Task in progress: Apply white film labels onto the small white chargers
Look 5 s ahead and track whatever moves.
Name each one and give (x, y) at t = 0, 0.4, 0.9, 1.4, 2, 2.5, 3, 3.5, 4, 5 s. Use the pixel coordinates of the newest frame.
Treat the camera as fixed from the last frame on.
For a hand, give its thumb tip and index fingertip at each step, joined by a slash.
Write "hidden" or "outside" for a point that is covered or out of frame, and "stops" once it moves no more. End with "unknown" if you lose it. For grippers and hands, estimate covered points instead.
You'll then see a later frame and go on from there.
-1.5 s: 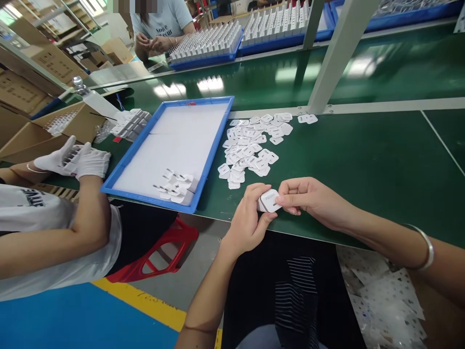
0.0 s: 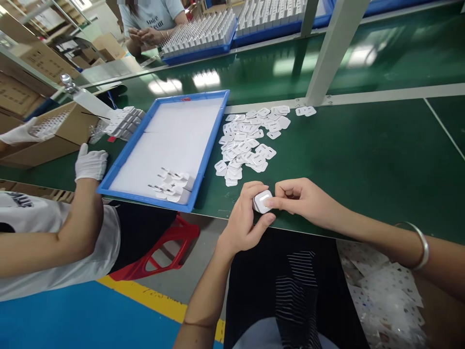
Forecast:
small white charger: (262, 202) (251, 206) (254, 216) (181, 147) hidden hidden hidden hidden hidden hidden
white film label: (264, 201) (251, 206) (255, 218) hidden hidden hidden hidden hidden hidden hidden
small white charger: hidden hidden hidden hidden hidden hidden hidden (453, 121) (228, 191) (252, 193)
left hand: (273, 216)/(270, 190) (258, 216)/(258, 199) (249, 214)/(260, 205) (197, 161)/(188, 131) (195, 161)/(191, 158) (291, 182)/(290, 144) (283, 197)/(291, 173) (284, 204)/(289, 171) (249, 191)/(234, 176) (254, 196)/(259, 181)
right hand: (262, 203)/(291, 208) (274, 166)/(277, 200) (198, 215)/(192, 209) (283, 182)/(285, 200) (271, 181)/(276, 195) (314, 147)/(301, 139) outside (429, 118)/(421, 117) (248, 134)/(250, 140) (271, 186)/(273, 181)

